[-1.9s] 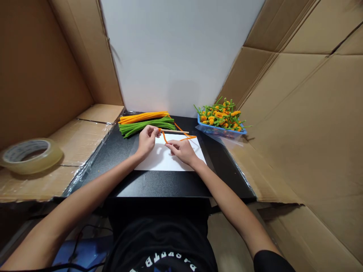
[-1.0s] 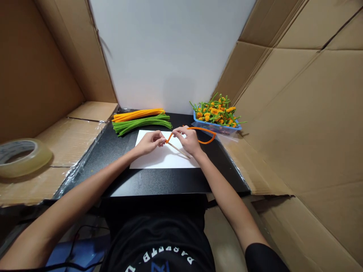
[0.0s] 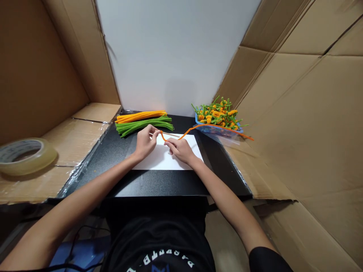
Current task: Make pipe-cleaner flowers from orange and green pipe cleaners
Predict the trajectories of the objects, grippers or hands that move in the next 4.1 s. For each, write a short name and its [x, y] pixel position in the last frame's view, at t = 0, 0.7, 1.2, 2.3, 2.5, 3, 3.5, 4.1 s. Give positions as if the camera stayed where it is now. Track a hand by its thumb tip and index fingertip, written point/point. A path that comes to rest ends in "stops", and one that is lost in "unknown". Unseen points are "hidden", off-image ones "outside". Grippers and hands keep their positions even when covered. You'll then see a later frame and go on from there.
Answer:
orange pipe cleaner: [164, 140] [171, 141] [166, 138] [167, 137] [164, 139] [172, 138] [172, 143] [171, 146]
thin wooden stick: [171, 134] [180, 149] [174, 134] [173, 132] [172, 133] [175, 143] [174, 146] [174, 147]
left hand: [160, 131]/[159, 134] [169, 139]/[165, 141] [160, 128]/[157, 132] [160, 127]/[156, 131] [157, 127]/[155, 131] [165, 139]/[162, 141] [162, 143]/[162, 145] [165, 146]/[164, 146]
right hand: [166, 143]/[165, 147] [172, 139]/[171, 146] [167, 142]/[166, 146] [169, 141]/[169, 146] [164, 146]/[166, 149] [174, 135]/[173, 138] [174, 137]/[174, 142] [173, 140]/[174, 145]

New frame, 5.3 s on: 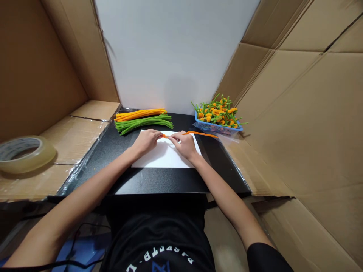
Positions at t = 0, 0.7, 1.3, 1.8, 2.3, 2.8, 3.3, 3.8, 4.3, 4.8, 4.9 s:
thin wooden stick: [170, 138] [176, 132] [168, 139] [176, 132] [171, 134] [176, 136] [171, 134] [175, 142] [174, 136] [170, 135] [171, 138]
left hand: [159, 136]/[163, 137] [161, 131]/[164, 130] [159, 138]/[163, 141] [163, 132]/[165, 131] [157, 133]/[160, 134] [163, 133]/[164, 132] [159, 134]/[161, 135] [162, 136]/[165, 136] [163, 136]/[168, 131] [156, 139]/[159, 139] [156, 141]/[160, 141]
right hand: [169, 137]/[168, 139] [170, 138]/[170, 144] [168, 141]/[169, 144] [170, 136]/[170, 144] [174, 134]/[173, 137] [171, 135]/[171, 142] [168, 137]/[170, 143] [172, 137]/[173, 146] [169, 134]/[169, 143] stops

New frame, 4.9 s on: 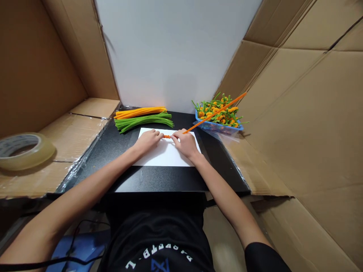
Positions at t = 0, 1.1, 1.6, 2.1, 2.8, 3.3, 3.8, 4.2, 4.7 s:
orange pipe cleaner: [168, 137] [167, 130] [169, 137] [171, 143] [169, 136] [168, 128] [172, 139] [168, 131] [174, 136]
thin wooden stick: [171, 137] [170, 129] [171, 138] [174, 144] [171, 136] [169, 127] [176, 138] [170, 130] [178, 136]
left hand: [156, 139]/[161, 139] [155, 134]/[157, 134] [160, 139]/[160, 139] [165, 140]/[159, 142] [157, 137]/[159, 138] [160, 131]/[157, 134] [165, 138]/[159, 141] [160, 135]/[158, 135] [167, 137]/[161, 140]
right hand: [171, 136]/[171, 140] [169, 137]/[169, 142] [173, 133]/[171, 137] [171, 141]/[173, 146] [175, 133]/[173, 135] [168, 138]/[169, 145] [176, 137]/[176, 144] [172, 134]/[173, 140] [177, 136]/[177, 144]

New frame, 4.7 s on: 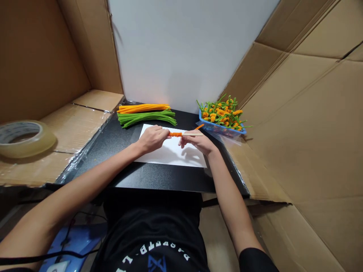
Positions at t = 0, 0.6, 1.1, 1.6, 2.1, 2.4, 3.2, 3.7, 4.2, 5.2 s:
orange pipe cleaner: [177, 134] [173, 137] [172, 131] [172, 132] [170, 124] [172, 138] [165, 121] [166, 121] [167, 132] [171, 133]
thin wooden stick: [181, 134] [176, 138] [177, 131] [174, 133] [173, 124] [173, 138] [165, 120] [166, 121] [168, 132] [171, 133]
left hand: [170, 135]/[164, 138] [163, 135]/[162, 136] [165, 131]/[160, 134] [161, 131]/[161, 133] [159, 125]/[157, 128] [160, 133]/[161, 136] [156, 124]/[152, 125] [157, 125]/[153, 127] [157, 130]/[155, 132] [160, 131]/[158, 133]
right hand: [181, 135]/[180, 142] [180, 130]/[181, 134] [171, 134]/[167, 143] [180, 129]/[180, 132] [175, 132]/[175, 137] [178, 130]/[180, 133] [180, 130]/[179, 129] [177, 134]/[176, 134] [182, 130]/[178, 131] [184, 128]/[182, 130]

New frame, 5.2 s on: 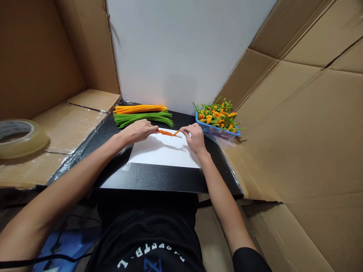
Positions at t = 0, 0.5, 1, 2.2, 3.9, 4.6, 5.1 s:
left hand: [156, 132]/[155, 134] [158, 128]/[153, 131] [154, 131]/[152, 133] [159, 135]/[155, 136] [159, 132]/[155, 133] [157, 133]/[154, 136] [157, 134]/[149, 141]
right hand: [180, 130]/[178, 131] [172, 133]/[169, 134] [176, 132]/[174, 134] [176, 133]/[180, 138] [176, 140]/[180, 135] [173, 138]/[176, 136] [174, 136]/[171, 136]

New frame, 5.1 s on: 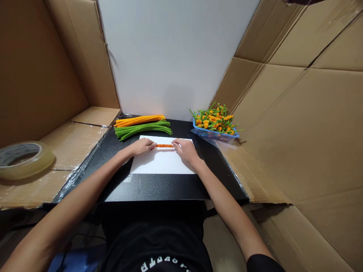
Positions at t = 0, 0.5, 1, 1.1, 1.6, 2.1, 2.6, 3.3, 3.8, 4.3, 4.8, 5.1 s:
orange pipe cleaner: [164, 146] [165, 149] [166, 151] [166, 151] [166, 153] [167, 152] [172, 157] [173, 160] stops
thin wooden stick: [164, 146] [164, 149] [165, 151] [165, 151] [165, 153] [165, 151] [170, 156] [171, 159] stops
left hand: [157, 143]/[150, 151] [161, 148]/[156, 154] [160, 149]/[154, 155] [160, 149]/[154, 155] [161, 151]/[153, 157] [163, 150]/[162, 149] [164, 150]/[163, 152] [162, 153]/[162, 156] stops
right hand: [173, 144]/[170, 144] [165, 150]/[165, 151] [167, 151]/[162, 151] [167, 152]/[162, 152] [168, 155]/[166, 156] [168, 153]/[165, 155] [167, 152]/[165, 155] [167, 155]/[166, 158] [167, 156]/[167, 159] [167, 156]/[167, 159] [168, 153]/[164, 158] [166, 156]/[164, 160]

